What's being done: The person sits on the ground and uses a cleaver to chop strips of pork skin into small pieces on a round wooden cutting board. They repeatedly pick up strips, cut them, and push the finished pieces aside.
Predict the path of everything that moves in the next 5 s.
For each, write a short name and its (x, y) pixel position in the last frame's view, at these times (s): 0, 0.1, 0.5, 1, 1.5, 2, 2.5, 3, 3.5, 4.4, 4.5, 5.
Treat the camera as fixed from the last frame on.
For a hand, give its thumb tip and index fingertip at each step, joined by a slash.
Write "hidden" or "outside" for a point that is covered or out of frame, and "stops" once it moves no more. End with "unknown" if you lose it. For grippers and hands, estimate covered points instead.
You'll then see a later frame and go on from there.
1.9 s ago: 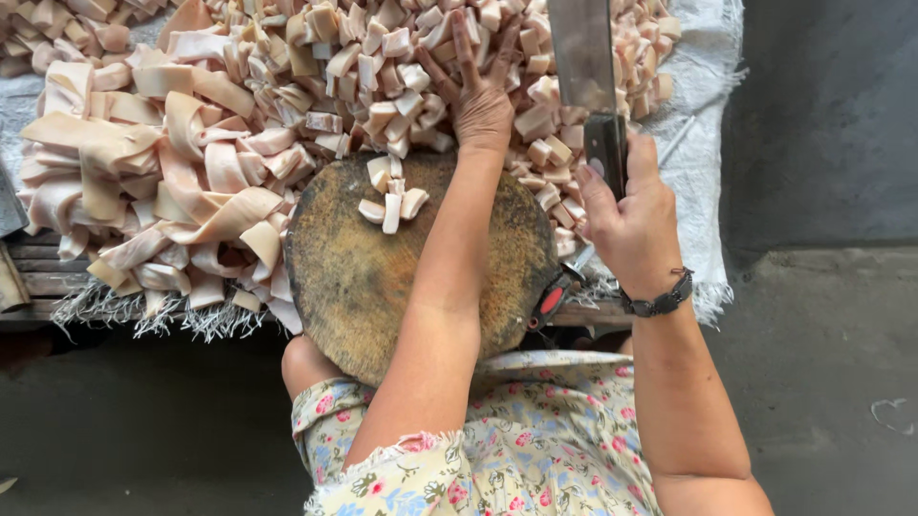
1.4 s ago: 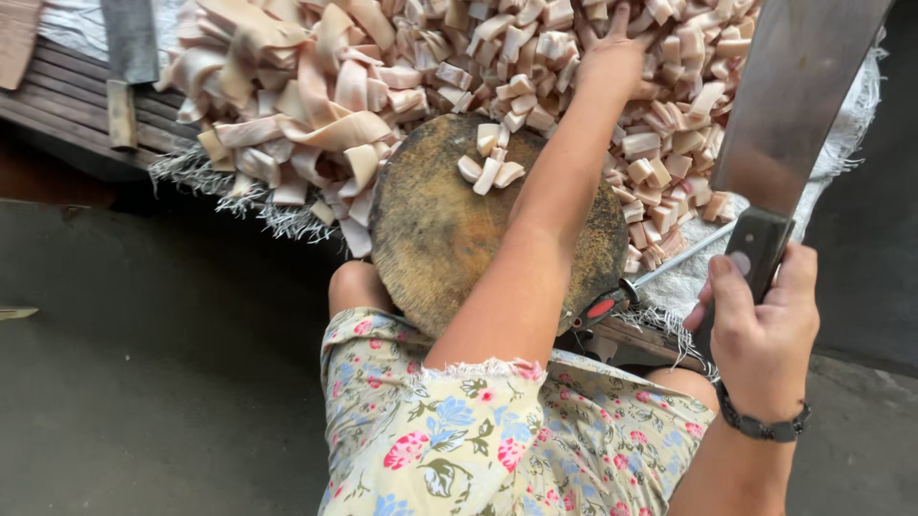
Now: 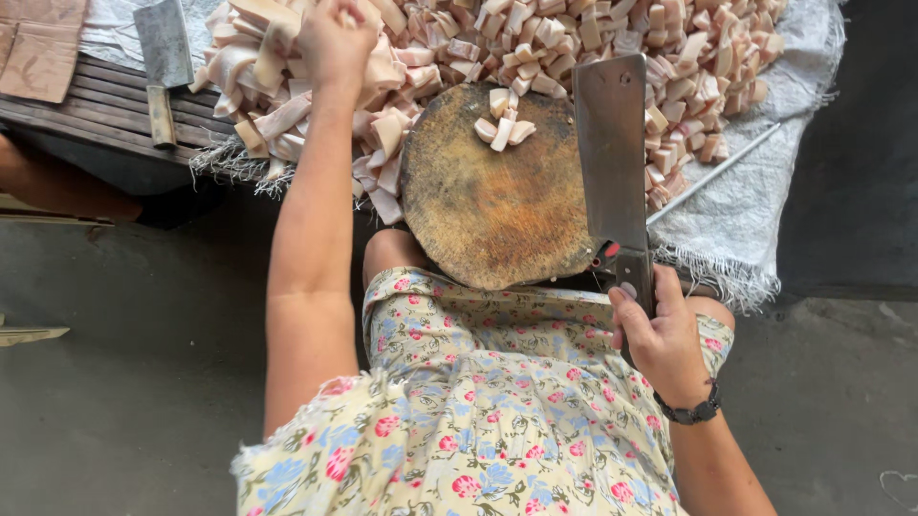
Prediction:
cleaver with black handle: (617, 193) (618, 191) (610, 217) (585, 269) (586, 279) (587, 280) (599, 268) (611, 259) (620, 244) (632, 253) (640, 254) (631, 254)
strip of pork skin: hidden hidden (486, 160) (460, 151) (458, 158) (444, 160) (513, 205) (526, 227) (531, 235) (524, 241) (523, 243) (518, 247)
left hand: (368, 19)/(352, 17) (403, 25)/(388, 19) (495, 203)/(502, 192) (467, 142)/(480, 104) (431, 87)/(428, 81) (444, 162)/(442, 148) (554, 228)/(557, 224) (491, 251)/(478, 220) (501, 249)/(489, 231) (497, 254)/(487, 237) stops
right hand: (614, 298)/(625, 278) (614, 298)/(626, 277) (609, 308)/(618, 293) (597, 330)/(590, 320) (592, 337)/(589, 326) (590, 334)/(591, 335) (602, 335)/(603, 333) (612, 336)/(620, 323) (616, 340)/(640, 323) (633, 353)/(647, 333) (627, 349)/(645, 332) (625, 353)/(646, 332)

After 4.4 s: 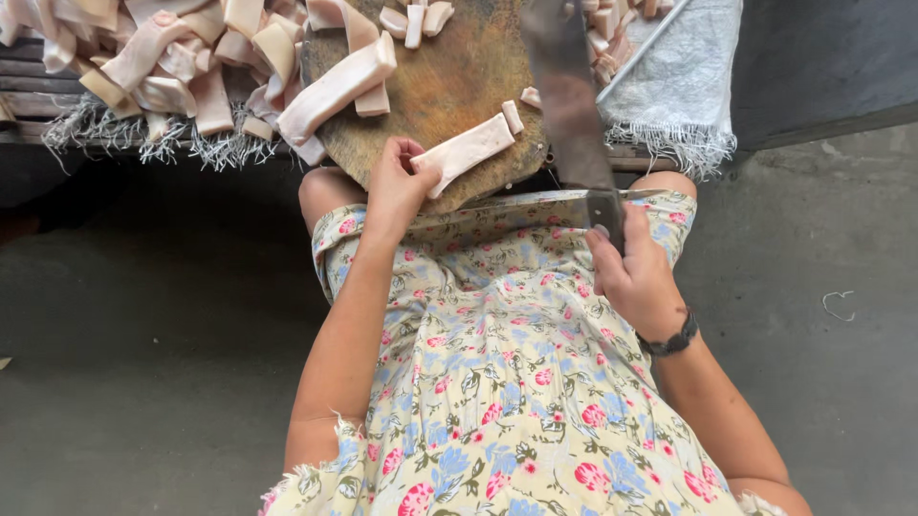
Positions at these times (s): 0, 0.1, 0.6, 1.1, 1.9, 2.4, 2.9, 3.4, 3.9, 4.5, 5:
cleaver with black handle: (578, 136) (586, 135) (577, 137) (563, 138) (510, 184) (516, 165) (508, 180) (542, 132) (504, 173) (500, 176) (517, 175)
strip of pork skin: (462, 152) (461, 155) (457, 160) (456, 164) (462, 161) (442, 155) (444, 148) (457, 156) (461, 149) (460, 150) (446, 152)
left hand: (436, 174)/(421, 157) (435, 174)/(420, 157) (439, 176)/(423, 160) (445, 173)/(429, 157) (449, 165)/(434, 151) (434, 165)/(423, 156) (433, 173)/(426, 159) (445, 168)/(439, 156) (449, 160)/(431, 144) (433, 163)/(415, 148) (448, 163)/(433, 139)
right hand: (596, 243)/(607, 220) (590, 241)/(604, 219) (589, 245)/(606, 219) (582, 251)/(597, 225) (539, 249)/(554, 228) (560, 256)/(571, 234) (561, 257)/(572, 235) (570, 223)/(582, 209) (538, 244)/(557, 226) (539, 253)/(555, 238) (545, 245)/(554, 244)

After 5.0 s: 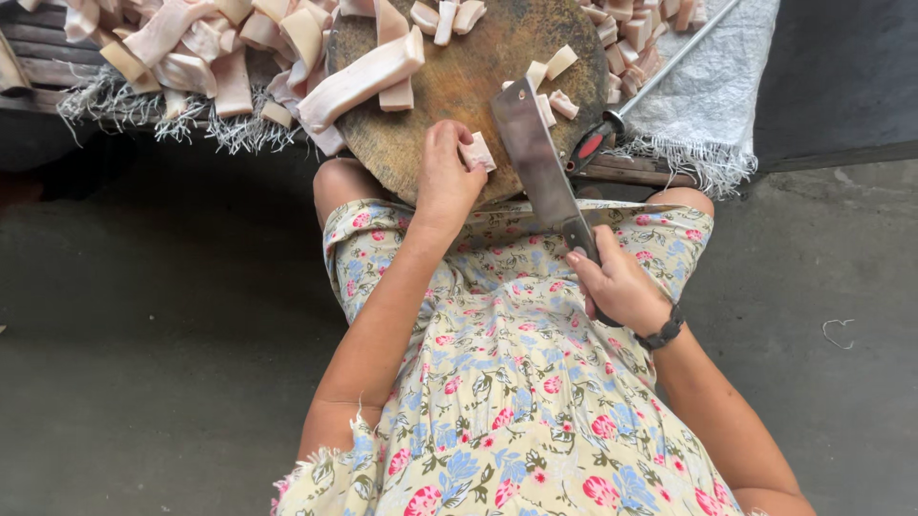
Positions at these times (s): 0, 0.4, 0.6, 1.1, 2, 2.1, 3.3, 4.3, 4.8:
cleaver with black handle: (546, 183) (608, 137) (515, 175) (535, 201) (534, 174) (542, 170) (581, 162) (609, 130) (586, 171)
strip of pork skin: (360, 77) (360, 77) (360, 77) (360, 77) (380, 83) (373, 82) (507, 143) (507, 154) (512, 155)
left hand: (476, 163)/(464, 137) (456, 154)/(437, 129) (441, 155)/(423, 134) (489, 155)/(472, 124) (410, 110)/(401, 70) (385, 116)/(363, 62) (492, 168)/(466, 141) (485, 174)/(473, 153) (486, 168)/(473, 150)
right hand: (568, 258)/(577, 257) (582, 247)/(605, 221) (546, 258)/(564, 243) (561, 277)/(579, 263) (584, 245)/(596, 224) (590, 234)/(599, 217) (590, 236)/(595, 226) (616, 225)/(630, 204) (604, 247)/(620, 239)

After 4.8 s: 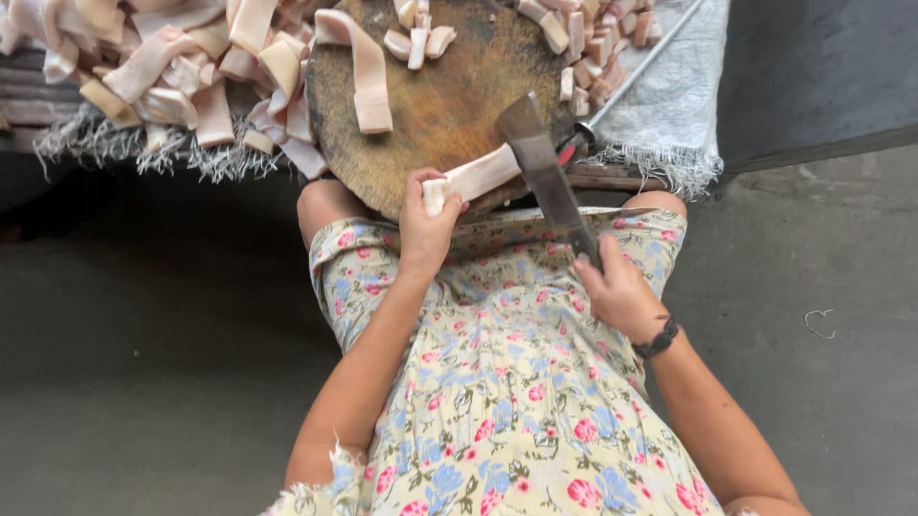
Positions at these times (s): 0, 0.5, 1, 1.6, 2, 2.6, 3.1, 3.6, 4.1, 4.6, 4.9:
cleaver with black handle: (549, 183) (541, 188) (537, 163) (561, 149) (534, 165) (551, 150) (535, 150) (491, 194) (511, 176) (533, 151) (544, 161)
strip of pork skin: (475, 176) (470, 180) (463, 170) (466, 169) (460, 172) (462, 160) (455, 169) (450, 165) (458, 139) hidden hidden
curled strip of pork skin: (369, 62) (369, 62) (369, 62) (369, 62) (369, 62) (369, 62) (369, 62) (369, 62) (356, 68) (422, 98) (471, 166)
left hand: (454, 191)/(439, 174) (458, 187)/(441, 172) (459, 185)/(442, 170) (450, 184)/(442, 167) (447, 181)/(441, 165) (453, 172)/(441, 158) (448, 174)/(434, 157) (450, 179)/(434, 158) (397, 107)/(371, 88) (426, 123)/(422, 102) (436, 200)/(454, 173)
right hand: (575, 254)/(590, 244) (570, 258)/(581, 249) (567, 252)/(582, 237) (584, 256)/(596, 238) (571, 262)/(585, 242) (573, 262)/(585, 243) (558, 262)/(571, 241) (529, 268)/(544, 255) (547, 260)/(555, 242) (560, 227)/(573, 224) (566, 240)/(575, 231)

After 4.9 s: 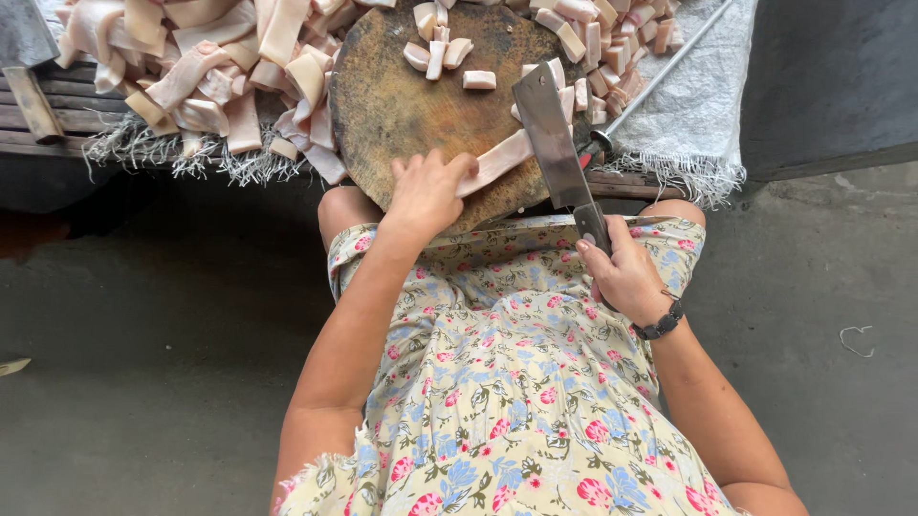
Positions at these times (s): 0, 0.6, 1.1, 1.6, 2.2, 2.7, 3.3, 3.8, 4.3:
cleaver with black handle: (561, 165) (551, 200) (562, 176) (561, 167) (526, 196) (504, 214) (497, 219) (528, 202) (530, 157)
curled strip of pork skin: (488, 166) (479, 183) (474, 185) (479, 176) (473, 183) (466, 186) (457, 190) (442, 181) (455, 174)
left hand: (451, 199)/(470, 173) (459, 220)/(457, 197) (460, 214)/(458, 198) (475, 206)/(468, 187) (452, 215)/(452, 199) (461, 209)/(444, 188) (446, 214)/(414, 192) (443, 192)/(428, 175) (450, 197)/(429, 172)
right hand: (579, 244)/(589, 235) (581, 271)/(594, 248) (585, 281)/(597, 260) (581, 281)/(595, 262) (557, 286)/(573, 267) (545, 287)/(561, 263) (536, 285)/(552, 263) (558, 279)/(570, 272) (556, 271)/(570, 247)

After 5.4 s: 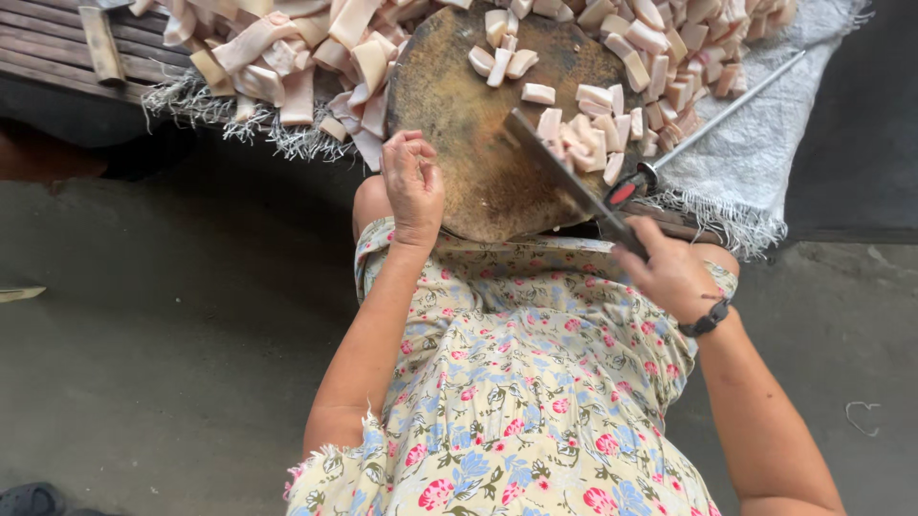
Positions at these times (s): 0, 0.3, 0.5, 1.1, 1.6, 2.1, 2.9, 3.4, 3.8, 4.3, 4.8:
cleaver with black handle: (574, 186) (606, 75) (599, 66) (643, 177) (659, 164) (619, 183) (576, 223) (642, 203) (593, 210) (586, 220) (588, 217)
strip of pork skin: hidden hidden (357, 122) (540, 155) (523, 167) (515, 173) (507, 182) (518, 180) (535, 178) (535, 182) (531, 185)
left hand: (426, 168)/(426, 153) (382, 100)/(358, 82) (369, 91)/(346, 76) (526, 181)/(543, 152) (480, 196)/(489, 186) (481, 201)/(493, 191) (476, 209)/(486, 199) (490, 204)/(495, 198) (511, 200)/(518, 194) (517, 200)/(522, 193) (516, 199)/(517, 180)
right hand: (614, 250)/(625, 223) (627, 160)/(646, 140) (612, 156)/(628, 136) (639, 258)/(643, 247) (639, 277)/(658, 253) (613, 285)/(630, 269) (596, 307)/(614, 284) (641, 290)/(657, 274) (614, 293)/(631, 277) (605, 296)/(623, 283) (607, 300)/(622, 287)

